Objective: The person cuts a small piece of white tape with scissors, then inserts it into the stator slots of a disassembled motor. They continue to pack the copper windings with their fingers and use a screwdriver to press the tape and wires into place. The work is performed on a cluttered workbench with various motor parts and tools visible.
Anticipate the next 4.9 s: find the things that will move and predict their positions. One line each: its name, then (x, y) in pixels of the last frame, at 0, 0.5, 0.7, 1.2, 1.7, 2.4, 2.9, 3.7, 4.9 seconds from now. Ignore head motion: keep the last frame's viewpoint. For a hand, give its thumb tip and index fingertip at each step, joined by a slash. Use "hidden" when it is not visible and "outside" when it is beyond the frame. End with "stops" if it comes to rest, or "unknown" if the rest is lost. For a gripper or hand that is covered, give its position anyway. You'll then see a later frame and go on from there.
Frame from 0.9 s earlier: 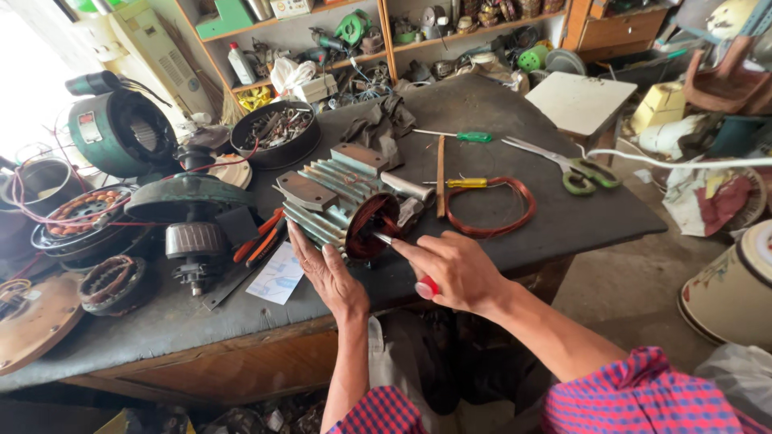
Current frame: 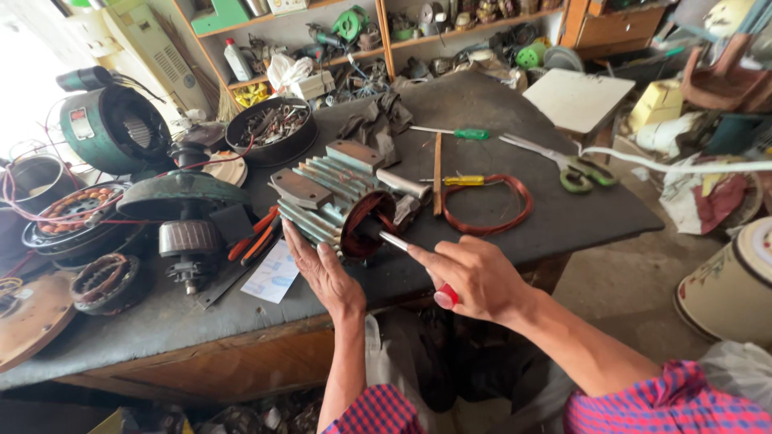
long metal tool with ribbed dark grip and red end: (391, 240) (379, 234) (375, 232) (381, 236) (435, 275) (435, 302) (424, 274) (355, 263) (369, 241)
left hand: (320, 245)/(285, 221) (318, 245)/(283, 221) (320, 246)/(284, 221) (319, 245)/(286, 222) (318, 247)/(284, 222) (332, 243)/(270, 225) (324, 244)/(267, 224) (327, 245)/(268, 224) (333, 246)/(273, 224)
right hand: (442, 288)/(412, 250) (412, 271)/(386, 233) (407, 272)/(383, 232) (420, 277)/(392, 239) (487, 318)/(471, 284) (490, 360)/(476, 324) (473, 342)/(451, 287) (358, 265)/(352, 228) (400, 289)/(380, 243)

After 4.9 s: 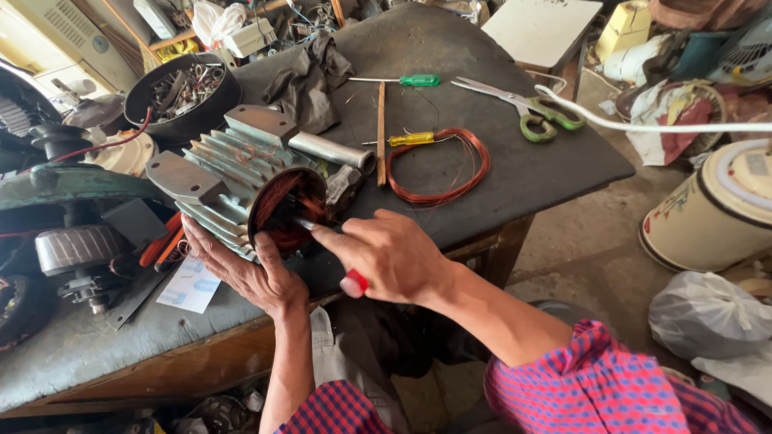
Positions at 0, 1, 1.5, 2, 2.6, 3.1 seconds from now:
long metal tool with ribbed dark grip and red end: (306, 225) (357, 254) (369, 258) (356, 250) (333, 234) (513, 282)
left hand: (262, 238)/(186, 219) (274, 234)/(198, 219) (276, 232)/(203, 219) (277, 233)/(201, 219) (275, 233)/(201, 217) (292, 232)/(203, 220)
right hand: (350, 276)/(319, 227) (423, 323)/(400, 274) (436, 319)/(408, 268) (421, 312)/(398, 262) (378, 269)/(362, 241) (601, 315)/(575, 285)

